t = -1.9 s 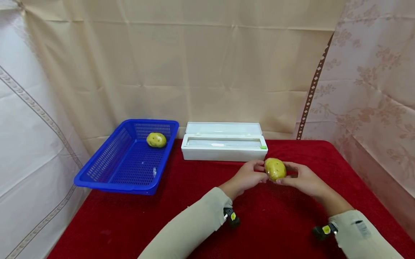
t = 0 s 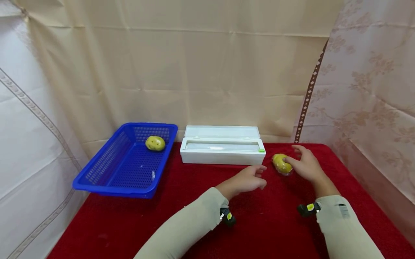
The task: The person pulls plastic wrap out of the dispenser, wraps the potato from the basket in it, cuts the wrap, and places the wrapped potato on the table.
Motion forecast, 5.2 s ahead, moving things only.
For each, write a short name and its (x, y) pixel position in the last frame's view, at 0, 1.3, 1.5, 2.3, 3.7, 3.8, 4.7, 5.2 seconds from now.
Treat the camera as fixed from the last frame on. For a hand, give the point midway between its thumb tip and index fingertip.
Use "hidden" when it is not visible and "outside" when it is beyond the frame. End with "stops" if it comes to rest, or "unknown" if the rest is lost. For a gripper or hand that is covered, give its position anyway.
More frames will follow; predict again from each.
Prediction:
left hand: (266, 177) (210, 153) (207, 151) (196, 151) (195, 141) (196, 141) (192, 139) (190, 135)
right hand: (288, 152) (251, 155) (250, 156) (254, 154) (251, 143) (250, 143) (256, 143) (260, 138)

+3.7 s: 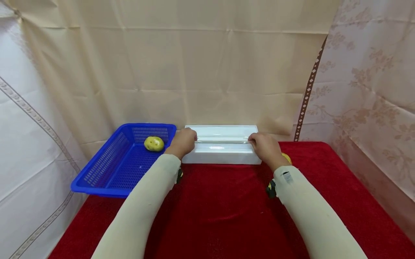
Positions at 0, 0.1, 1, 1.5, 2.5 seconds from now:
clear plastic wrap sheet: (222, 145) (222, 145) (222, 143) (223, 141) (222, 133)
left hand: (194, 141) (195, 141) (190, 139) (189, 135) (185, 122)
right hand: (250, 142) (250, 142) (256, 142) (260, 137) (266, 123)

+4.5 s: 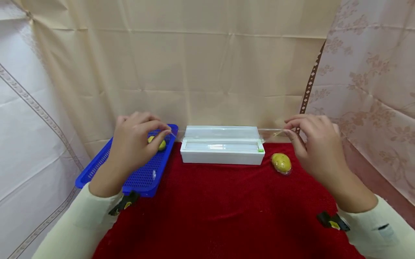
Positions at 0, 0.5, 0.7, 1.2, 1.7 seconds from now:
clear plastic wrap sheet: hidden (224, 169) (224, 178) (224, 174) (224, 141)

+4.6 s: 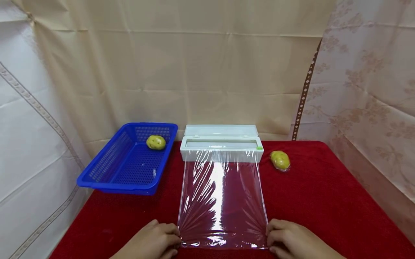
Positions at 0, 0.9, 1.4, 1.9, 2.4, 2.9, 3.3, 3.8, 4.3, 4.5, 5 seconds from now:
yellow potato: (156, 142) (156, 142) (156, 142) (156, 142) (156, 142) (156, 142) (156, 142) (156, 142) (158, 143) (156, 142) (155, 124)
left hand: (179, 248) (183, 245) (183, 221) (172, 157) (160, 129) (152, 125) (152, 140) (151, 144) (153, 148) (151, 146) (150, 127)
right hand: (270, 250) (266, 242) (261, 219) (249, 189) (252, 179) (258, 173) (255, 196) (252, 200) stops

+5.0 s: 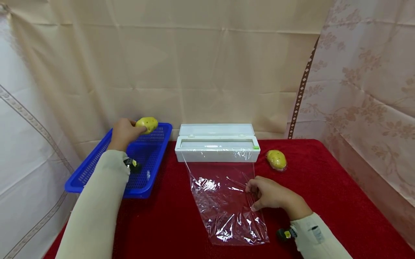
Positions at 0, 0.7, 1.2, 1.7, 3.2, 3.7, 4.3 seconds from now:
yellow potato: (147, 125) (163, 124) (198, 150) (227, 178) (227, 210) stops
left hand: (143, 127) (158, 127) (192, 152) (221, 179) (222, 205) (220, 204) (208, 223)

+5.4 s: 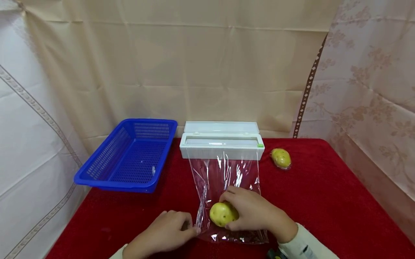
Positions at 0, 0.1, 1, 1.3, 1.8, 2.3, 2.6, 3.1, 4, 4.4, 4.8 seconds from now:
yellow potato: (223, 214) (223, 214) (223, 214) (225, 215) (227, 216) (227, 216) (227, 216) (227, 216) (226, 203) (226, 200) (227, 198)
clear plastic wrap sheet: (224, 191) (223, 191) (223, 191) (222, 193) (223, 195) (222, 194) (222, 194) (223, 192) (223, 185) (223, 182) (223, 180)
left hand: (196, 232) (198, 228) (185, 229) (191, 230) (185, 239) (181, 238) (182, 236) (188, 231) (190, 211) (191, 198) (191, 197)
right hand: (224, 215) (224, 216) (224, 215) (229, 215) (262, 248) (265, 243) (265, 240) (265, 239) (264, 215) (262, 202) (260, 196)

